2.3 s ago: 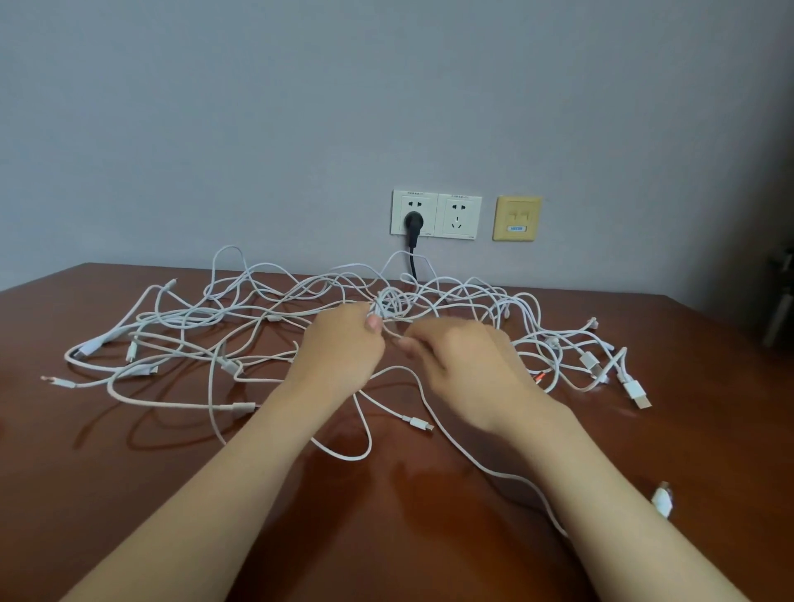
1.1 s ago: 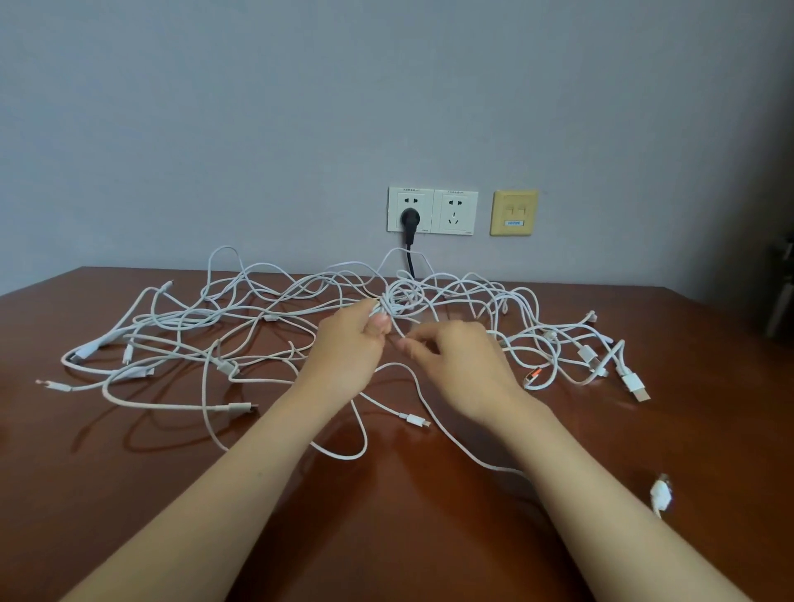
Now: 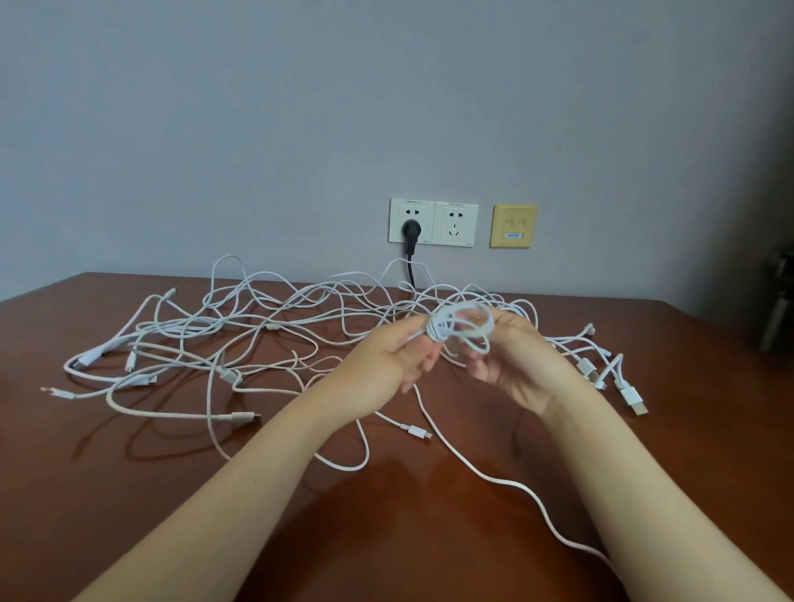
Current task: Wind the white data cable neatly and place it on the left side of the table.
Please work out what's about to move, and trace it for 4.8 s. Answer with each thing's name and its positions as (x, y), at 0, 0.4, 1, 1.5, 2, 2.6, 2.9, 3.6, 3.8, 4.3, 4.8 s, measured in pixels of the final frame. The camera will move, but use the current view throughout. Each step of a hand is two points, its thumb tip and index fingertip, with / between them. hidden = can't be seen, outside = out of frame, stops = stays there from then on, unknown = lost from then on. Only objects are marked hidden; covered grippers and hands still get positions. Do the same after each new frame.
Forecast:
white data cable: (442, 326) (406, 317) (425, 315) (423, 317) (430, 320) (436, 315) (434, 311) (448, 324) (445, 317) (441, 316) (414, 310)
left hand: (440, 332)/(436, 356) (403, 331)/(409, 341) (407, 312)/(444, 286) (417, 317)/(431, 294) (422, 320)/(440, 298) (420, 309)/(449, 293) (423, 308)/(448, 290) (445, 320)/(461, 302) (441, 312)/(451, 292) (435, 316)/(446, 304) (405, 315)/(402, 301)
right hand: (448, 328)/(442, 317) (427, 305)/(427, 311) (418, 297)/(450, 331) (438, 292)/(447, 293) (433, 300)/(446, 303) (448, 306)/(445, 305) (446, 296)/(469, 304) (458, 290)/(443, 300) (458, 285)/(433, 290) (453, 286)/(438, 288) (409, 321)/(415, 297)

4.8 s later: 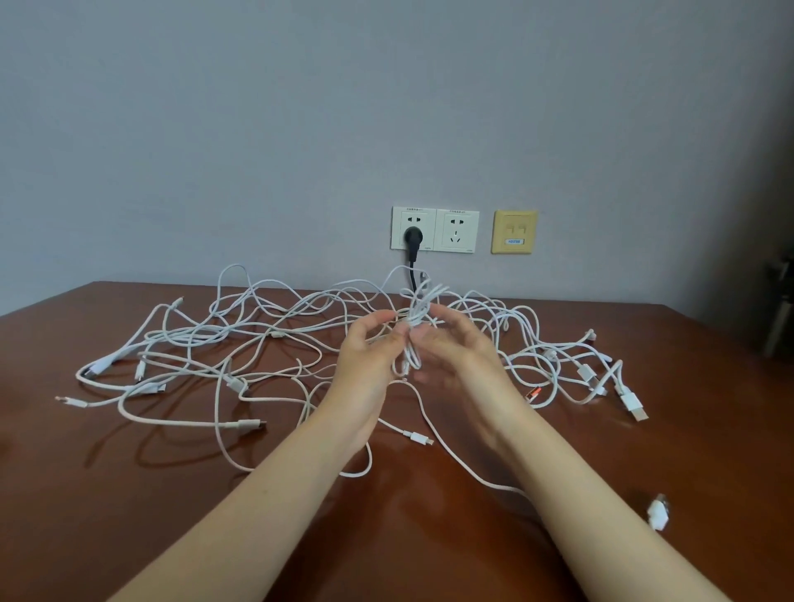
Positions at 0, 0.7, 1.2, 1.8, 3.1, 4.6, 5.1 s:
white data cable: (414, 319) (390, 313) (271, 302) (66, 329) (1, 384) outside outside
white data cable: (368, 451) (368, 451) (368, 451) (368, 451) (368, 451) (370, 391) (402, 379)
left hand: (406, 323)/(403, 310) (380, 306)/(372, 298) (229, 254)/(231, 272) outside outside (373, 336)/(350, 343) (387, 355)/(371, 344)
right hand: (410, 329)/(416, 306) (397, 335)/(397, 329) (258, 300)/(252, 293) (13, 339)/(26, 318) (24, 337)/outside (432, 415)/(410, 384) (400, 397)/(400, 406)

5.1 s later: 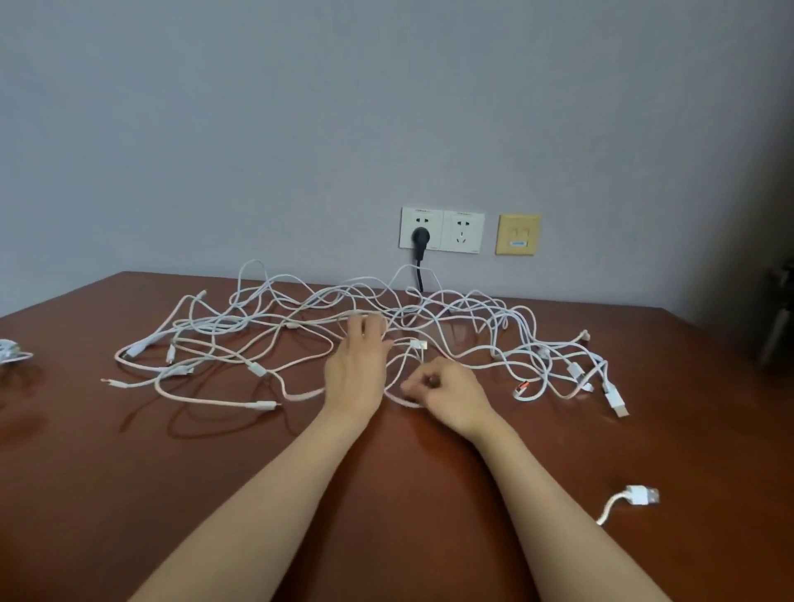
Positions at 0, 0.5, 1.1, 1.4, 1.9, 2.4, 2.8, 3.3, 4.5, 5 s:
white data cable: (404, 371) (418, 366) (436, 374) (423, 369) (405, 393) (368, 358) (367, 356) (377, 343) (396, 372) (395, 374)
left hand: (393, 350)/(379, 339) (400, 331)/(383, 327) (434, 352)/(433, 382) (404, 327)/(413, 360) (411, 345)/(419, 365) (357, 309)/(381, 317) (349, 308)/(383, 301) (356, 304)/(393, 329) (404, 325)/(413, 360) (420, 375)/(421, 388)
right hand: (403, 388)/(403, 395) (415, 347)/(408, 345) (430, 326)/(419, 329) (446, 359)/(434, 341) (411, 332)/(396, 306) (396, 345)/(394, 367) (384, 375)/(384, 392) (372, 351)/(364, 368) (391, 378)/(404, 367) (411, 347)/(409, 345)

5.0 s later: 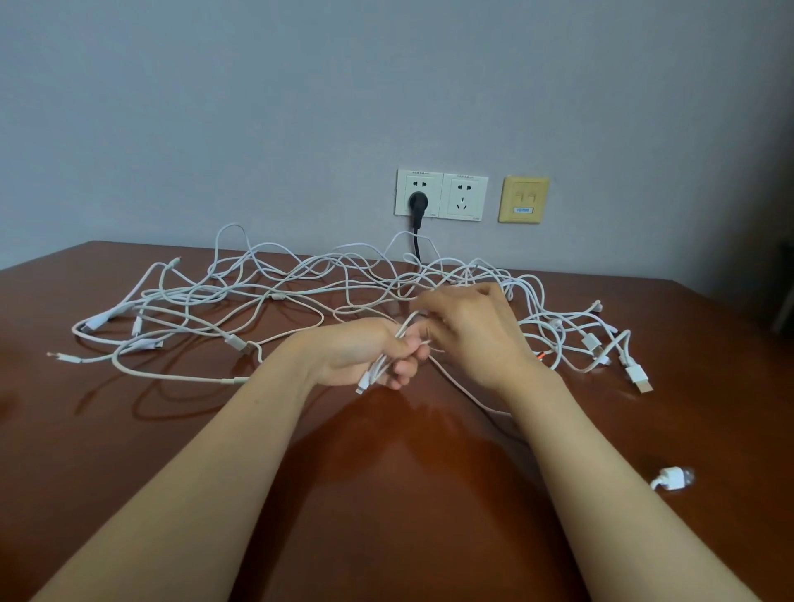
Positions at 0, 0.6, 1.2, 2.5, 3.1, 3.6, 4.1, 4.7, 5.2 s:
white data cable: (393, 341) (391, 310) (419, 323) (396, 313) (398, 340) (393, 309) (395, 284) (390, 273) (389, 269)
left hand: (421, 344)/(423, 359) (400, 257)/(407, 311) (421, 281)/(439, 334) (398, 257)/(407, 338) (426, 296)/(434, 352) (400, 274)/(404, 307) (406, 277)/(416, 295) (396, 261)/(423, 267) (395, 255)/(421, 271)
right hand: (410, 313)/(408, 311) (431, 285)/(423, 277) (454, 265)/(451, 280) (434, 287)/(432, 286) (430, 303)/(414, 307) (453, 287)/(447, 302) (426, 284)/(411, 286) (418, 283)/(400, 273) (414, 278)/(392, 279)

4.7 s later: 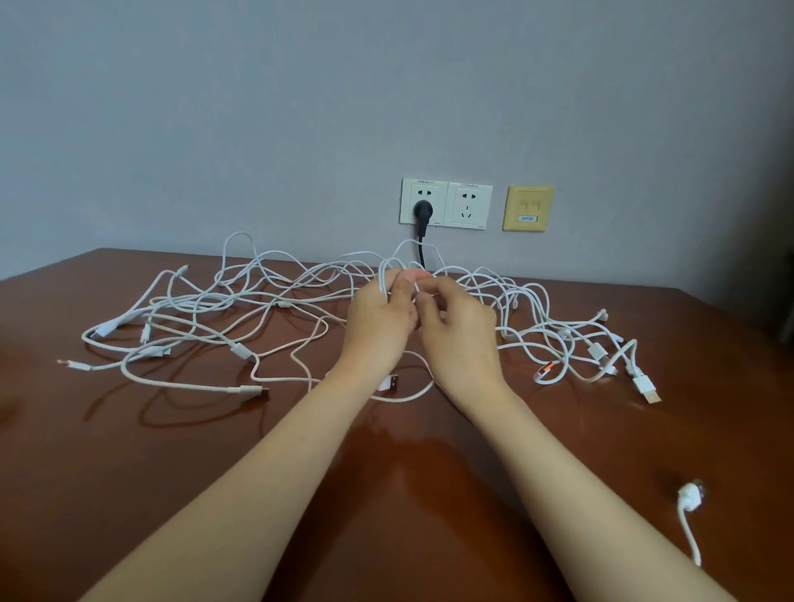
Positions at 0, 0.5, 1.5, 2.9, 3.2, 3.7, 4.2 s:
white data cable: (396, 282) (396, 278) (348, 324) (400, 311) (414, 308) stops
left hand: (402, 270)/(429, 277) (401, 265)/(427, 280) (317, 291)/(333, 277) (425, 296)/(432, 320) (436, 330)/(418, 333) (434, 287)/(436, 328) (410, 272)/(441, 305)
right hand: (424, 292)/(406, 282) (420, 288)/(398, 288) (414, 320)/(419, 335) (438, 291)/(435, 315) (444, 277)/(442, 303) (442, 273)/(432, 282) (444, 289)/(436, 295)

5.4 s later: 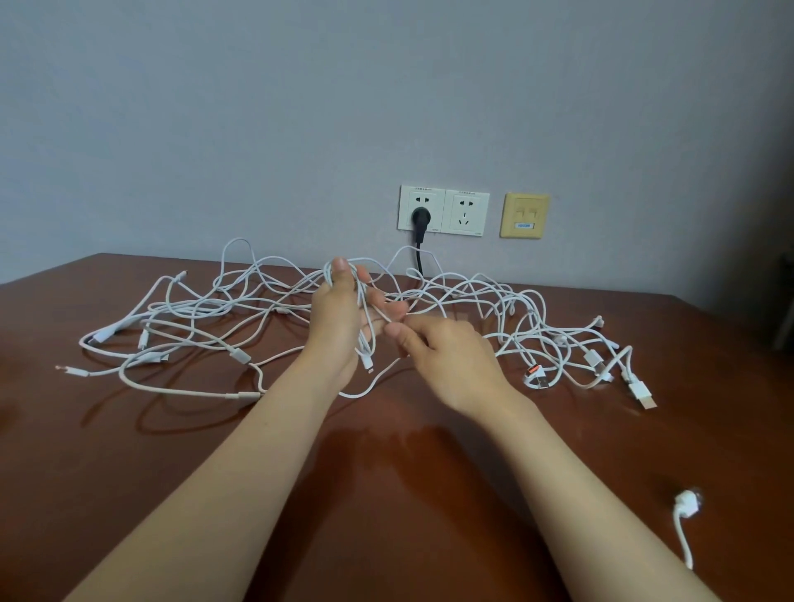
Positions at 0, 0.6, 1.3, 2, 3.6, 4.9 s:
white data cable: (360, 307) (340, 310) (393, 347) (382, 330) (371, 320) (436, 358)
left hand: (338, 256)/(369, 276) (324, 256)/(350, 281) (448, 323)/(423, 335) (417, 290)/(418, 322) (382, 274)/(397, 298) (474, 348)/(459, 362)
right hand: (386, 317)/(397, 351) (381, 342)/(388, 350) (421, 325)/(416, 308) (444, 283)/(440, 313) (417, 310)/(417, 336) (453, 290)/(450, 331)

